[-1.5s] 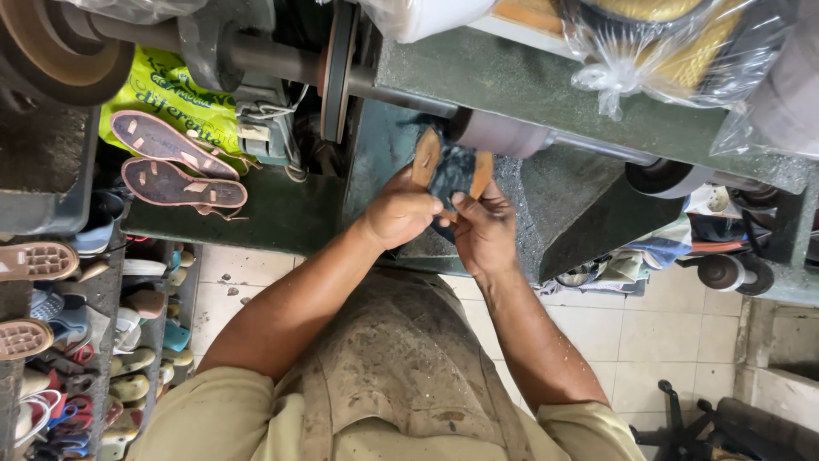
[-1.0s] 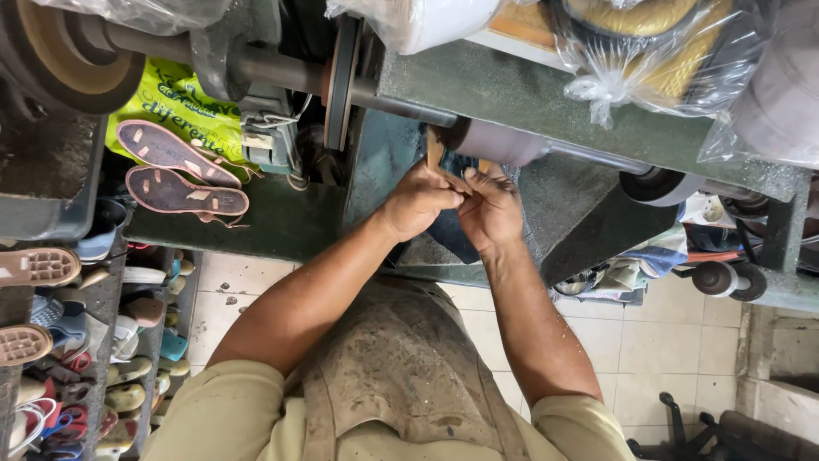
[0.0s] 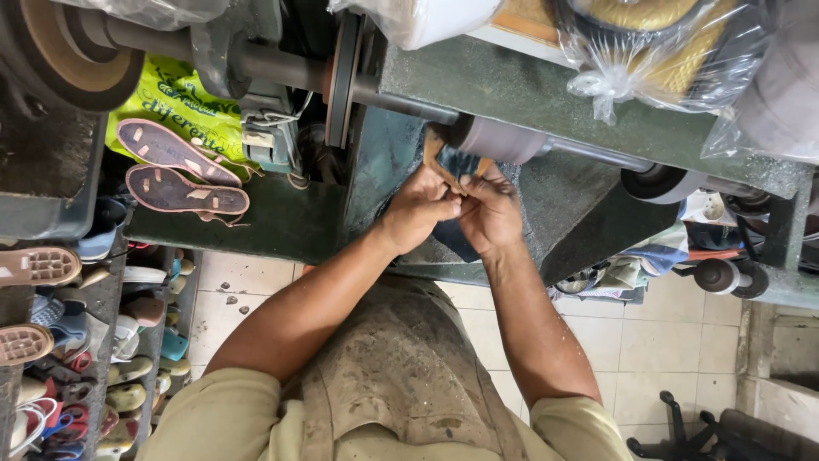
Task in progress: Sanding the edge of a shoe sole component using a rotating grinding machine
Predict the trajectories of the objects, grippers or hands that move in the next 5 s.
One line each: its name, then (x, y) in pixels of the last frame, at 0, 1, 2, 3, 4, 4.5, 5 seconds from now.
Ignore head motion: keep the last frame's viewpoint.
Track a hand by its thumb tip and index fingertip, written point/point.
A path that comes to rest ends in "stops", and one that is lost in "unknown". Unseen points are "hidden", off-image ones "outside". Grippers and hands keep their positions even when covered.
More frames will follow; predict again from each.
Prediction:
tan and mottled blue shoe sole piece: (457, 165) (422, 207) (412, 210) (443, 181) (447, 188) (449, 182) (440, 173)
left hand: (471, 209)/(464, 168) (420, 218)/(414, 202) (411, 214)/(402, 196) (416, 179)/(438, 162) (417, 192)/(438, 174) (423, 180)/(443, 171) (417, 175)/(434, 160)
right hand: (461, 178)/(464, 162) (438, 225)/(441, 230) (426, 234)/(437, 227) (449, 193)/(451, 187) (448, 207)/(452, 202) (459, 189)/(462, 181) (451, 182)/(452, 176)

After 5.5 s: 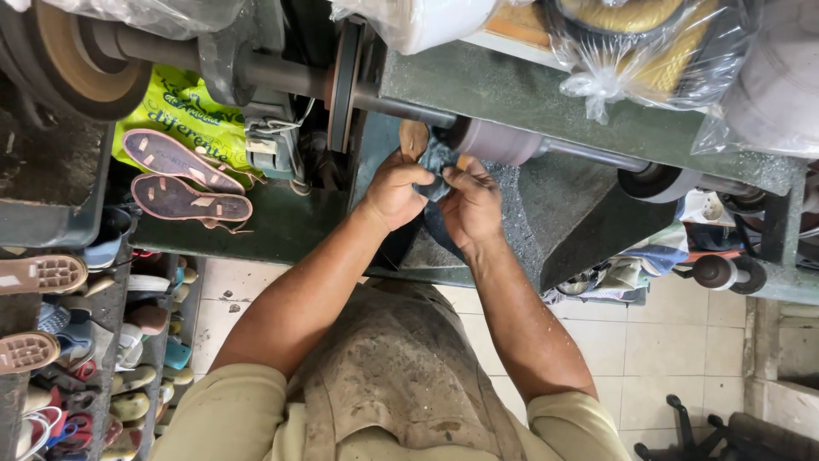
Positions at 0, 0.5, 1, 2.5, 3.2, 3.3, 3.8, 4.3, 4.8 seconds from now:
tan and mottled blue shoe sole piece: (436, 160) (450, 163) (440, 204) (437, 184) (442, 191) (449, 188) (441, 177) (459, 196) (450, 185)
left hand: (433, 183)/(440, 155) (449, 192)/(451, 169) (426, 210)/(430, 189) (432, 195)/(423, 162) (423, 199)/(423, 163) (427, 194)/(443, 148) (429, 160)/(452, 129) (443, 193)/(460, 157) (439, 188)/(452, 145)
right hand: (444, 171)/(448, 160) (453, 178)/(460, 163) (430, 255)/(455, 229) (439, 200)/(450, 209) (454, 212)/(465, 197) (460, 209)/(465, 194) (455, 166)/(460, 160) (468, 217)/(472, 209) (454, 207)/(460, 199)

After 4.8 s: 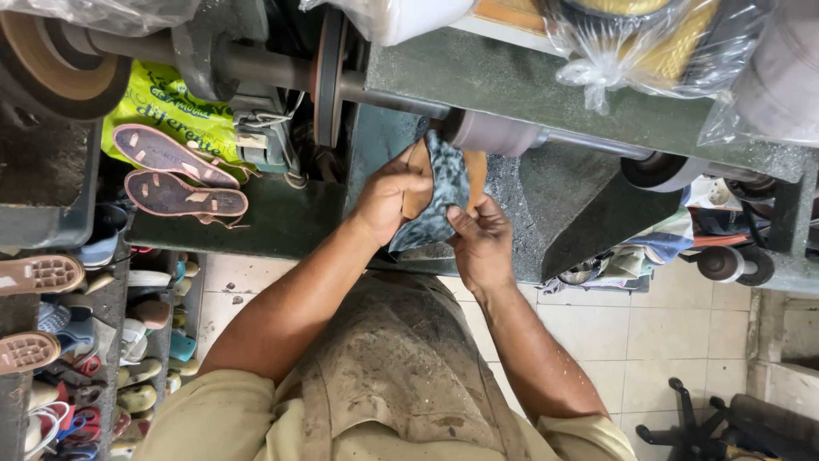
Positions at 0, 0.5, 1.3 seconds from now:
right hand: (451, 205)/(456, 196) (455, 183)/(460, 176) (444, 170)/(455, 167)

